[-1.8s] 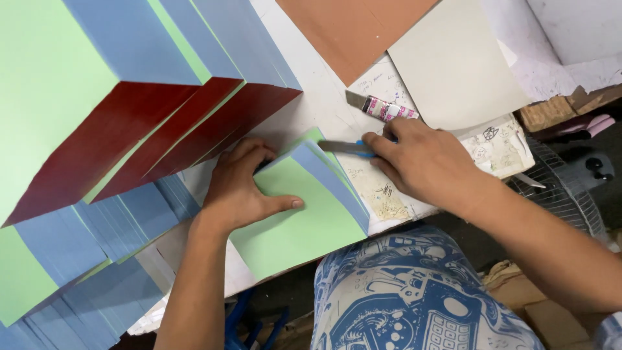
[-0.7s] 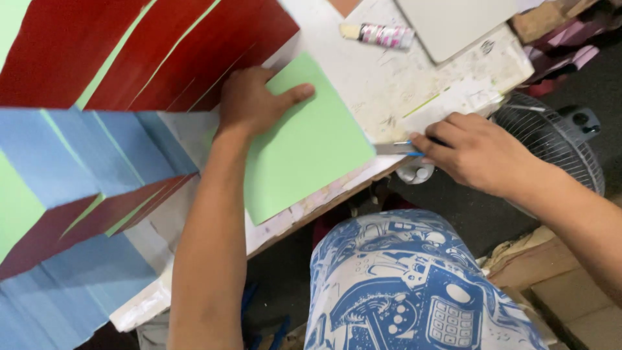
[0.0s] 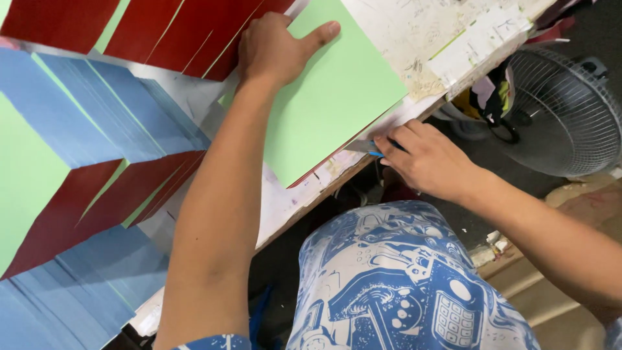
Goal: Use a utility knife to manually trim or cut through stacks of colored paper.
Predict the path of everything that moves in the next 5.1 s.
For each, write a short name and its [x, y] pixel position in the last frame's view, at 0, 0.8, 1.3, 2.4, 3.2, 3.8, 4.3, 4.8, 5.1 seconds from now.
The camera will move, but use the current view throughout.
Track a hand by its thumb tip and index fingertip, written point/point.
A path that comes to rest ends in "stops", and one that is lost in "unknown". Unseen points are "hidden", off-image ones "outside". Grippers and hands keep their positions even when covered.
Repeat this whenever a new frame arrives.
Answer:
blue utility knife: [377, 149] [315, 221] [440, 44] [398, 26] stops
thin pad of green and blue paper: [326, 97] [334, 104] [318, 99] [292, 173] outside [55, 98] outside outside outside
green-topped paper stack with red spine: [83, 165] [83, 165] [83, 165] [83, 165] [83, 165] [133, 100] [64, 74] outside outside
left hand: [338, 31]/[302, 44] [337, 54]/[294, 24] [277, 158]/[266, 148] [264, 218]/[240, 208] [159, 201]/[169, 197] [124, 174]/[137, 159] [70, 120]/[75, 116] [103, 122]/[108, 121] [171, 82]/[174, 63]
right hand: [386, 168]/[376, 140] [329, 231]/[316, 209] [445, 62]/[450, 27] unknown

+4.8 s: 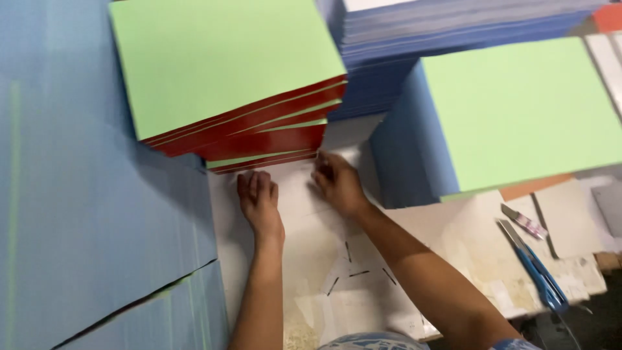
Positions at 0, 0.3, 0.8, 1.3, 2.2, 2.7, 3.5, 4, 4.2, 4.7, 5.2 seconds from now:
blue utility knife: [535, 267] [535, 267] [535, 267] [535, 267] [540, 267] [587, 257] [601, 246] outside outside [618, 349] outside
green-topped paper stack with red spine: [501, 122] [501, 122] [433, 160] [474, 210] outside outside outside outside outside [552, 310] [492, 291]
left hand: [265, 178]/[254, 174] [338, 186]/[336, 171] [335, 165]/[334, 166] [326, 176]/[321, 174] [480, 250]/[446, 197] [502, 270]/[524, 229] [499, 276]/[499, 239] [517, 246]/[472, 225] [554, 251]/[509, 207] [533, 239]/[483, 191] [540, 238]/[482, 193]
right hand: [328, 165]/[321, 163] [444, 249]/[446, 238] [446, 211]/[453, 183] [460, 284]/[461, 263] [527, 272]/[532, 254] [575, 266]/[562, 242] [588, 257]/[559, 225] [593, 278]/[549, 257] outside/[581, 319] outside/[566, 318] outside/[520, 344]

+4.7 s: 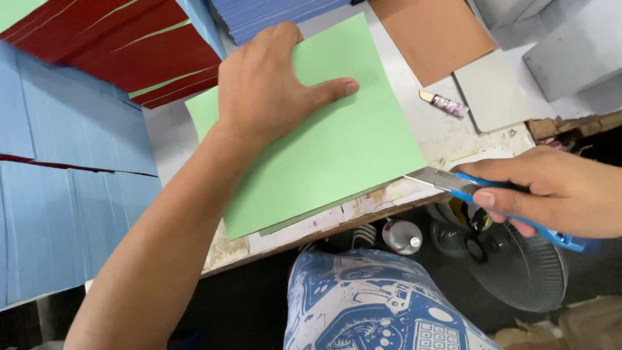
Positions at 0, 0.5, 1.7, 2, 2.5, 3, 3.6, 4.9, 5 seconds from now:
blue utility knife: [481, 192] [408, 226] [265, 268] [422, 246] [489, 155] [453, 79] [478, 180] [272, 271] [295, 272]
green-topped paper stack with red spine: [311, 136] [320, 146] [322, 141] [313, 129] [322, 131] [344, 123] [316, 132] [322, 139] [323, 139]
left hand: [350, 87]/[294, 49] [355, 84]/[309, 55] [355, 81]/[312, 61] [346, 83]/[294, 51] [336, 96]/[298, 58] [352, 97]/[304, 60] [348, 91]/[304, 58] [352, 87]/[313, 48] unknown
right hand: [474, 202]/[450, 178] [396, 230]/[389, 207] [278, 280]/[280, 261] [425, 257]/[389, 237] [491, 162]/[461, 147] [431, 87]/[414, 93] [471, 197]/[443, 181] [284, 281]/[281, 263] [305, 287]/[294, 264]

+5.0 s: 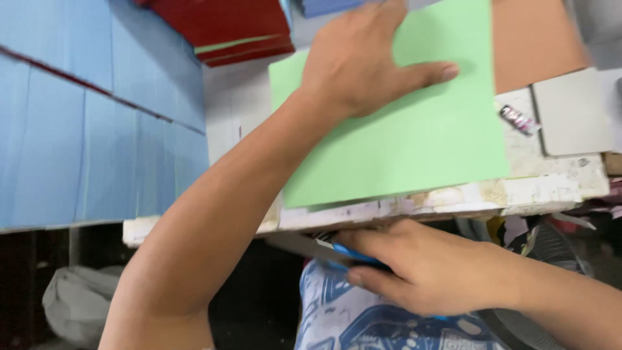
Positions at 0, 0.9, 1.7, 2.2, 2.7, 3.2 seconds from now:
blue utility knife: [350, 257] [559, 95] [577, 116] [566, 202] [481, 230] [401, 231]
green-topped paper stack with red spine: [395, 119] [418, 122] [422, 128] [404, 115] [397, 120] [406, 128]
right hand: [356, 275]/[342, 248] [535, 86]/[503, 83] [533, 114]/[515, 116] [553, 213]/[515, 198] [476, 234]/[455, 228] [392, 241]/[386, 228]

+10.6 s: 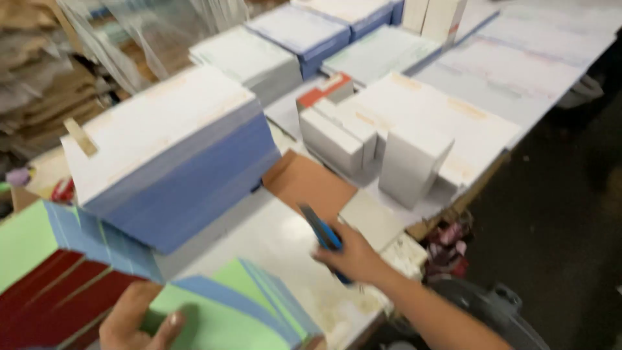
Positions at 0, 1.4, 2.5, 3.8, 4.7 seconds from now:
blue utility knife: [327, 238] [247, 254] [260, 267] [350, 264] [337, 291]
green-topped paper stack with red spine: [233, 316] outside [232, 301] [239, 326] outside
left hand: [181, 311]/[168, 291] outside/[180, 301] [141, 268]/[177, 257] [201, 305]/[179, 306] [223, 307]/[194, 310]
right hand: [314, 259]/[315, 239] [238, 280]/[236, 271] [263, 288]/[238, 269] [361, 264]/[329, 239] [333, 309]/[302, 303]

